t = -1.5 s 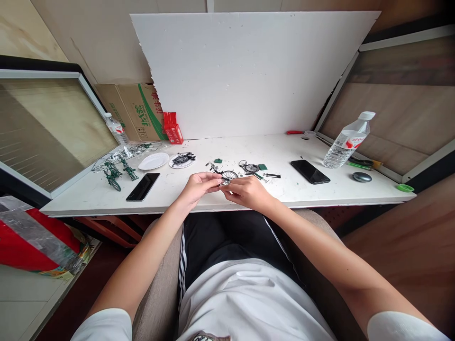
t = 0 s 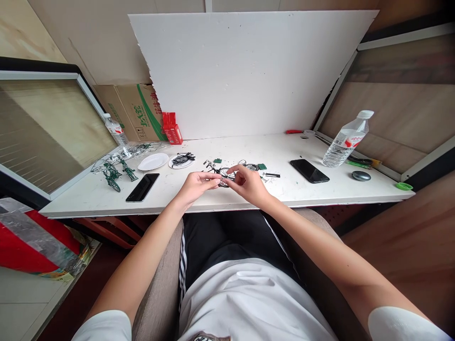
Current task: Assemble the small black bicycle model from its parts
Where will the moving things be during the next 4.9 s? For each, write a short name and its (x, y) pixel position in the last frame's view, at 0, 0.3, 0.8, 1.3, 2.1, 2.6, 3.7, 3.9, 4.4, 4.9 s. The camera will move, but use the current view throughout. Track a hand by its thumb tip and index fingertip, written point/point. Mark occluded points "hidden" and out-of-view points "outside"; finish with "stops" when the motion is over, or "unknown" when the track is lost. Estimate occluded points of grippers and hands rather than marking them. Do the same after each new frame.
small black bicycle model frame with wheel: (220, 174) (219, 174) (219, 173) (208, 173) (202, 171) (204, 170) stops
left hand: (224, 181)/(222, 177) (224, 181)/(222, 177) (225, 183)/(222, 179) (215, 178)/(211, 176) (208, 176)/(205, 176) (210, 176)/(206, 175) (207, 171)/(209, 170) stops
right hand: (224, 181)/(228, 175) (224, 180)/(227, 178) (225, 182)/(227, 180) (242, 166)/(242, 170) (254, 160)/(253, 163) (264, 160)/(261, 161) (245, 163)/(243, 165) stops

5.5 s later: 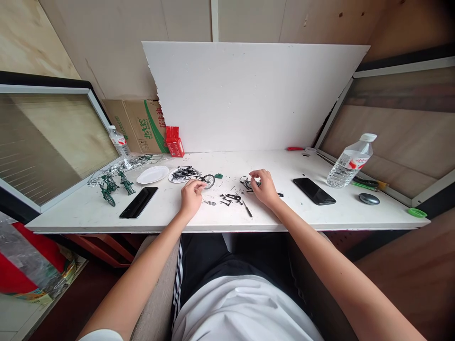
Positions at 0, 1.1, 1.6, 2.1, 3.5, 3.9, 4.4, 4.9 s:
loose black spoked model wheel: (250, 184) (251, 184) (251, 185) (252, 184) (260, 185) stops
left hand: (201, 186)/(206, 186) (203, 187)/(208, 187) (203, 187)/(208, 188) (204, 188)/(209, 188) (205, 189)/(212, 190) (210, 191)/(213, 191) stops
right hand: (253, 179)/(249, 176) (259, 183)/(254, 184) (248, 189)/(249, 178) (248, 184)/(248, 179) (239, 194)/(235, 196) (239, 193)/(237, 197) (246, 180)/(244, 184) (245, 178)/(243, 182)

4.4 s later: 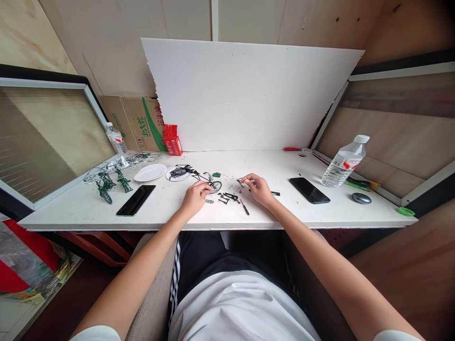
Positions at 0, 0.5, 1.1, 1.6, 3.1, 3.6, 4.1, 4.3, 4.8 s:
small black bicycle model frame with wheel: (209, 182) (209, 182) (218, 188) (217, 187) (221, 189) stops
left hand: (207, 190)/(213, 191) (206, 189)/(213, 191) (224, 195)/(222, 192) (223, 194)/(221, 192) (225, 196)/(221, 192) (227, 197)/(226, 194) stops
right hand: (245, 178)/(242, 183) (243, 177)/(241, 181) (234, 184)/(232, 187) stops

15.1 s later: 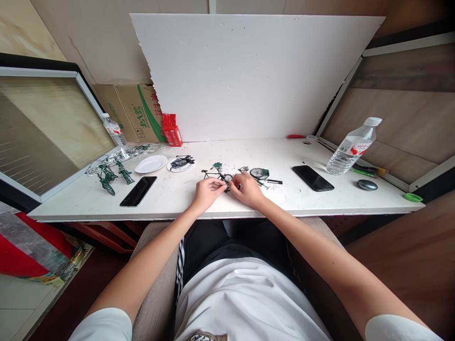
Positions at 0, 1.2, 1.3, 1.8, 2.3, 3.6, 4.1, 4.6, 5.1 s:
right hand: (229, 182)/(234, 188) (229, 181)/(237, 193) (229, 181)/(237, 193) (229, 181)/(237, 192) (229, 182)/(236, 192) (229, 183)/(235, 192) (229, 182)/(233, 185) (229, 180)/(236, 188) (233, 179)/(232, 172)

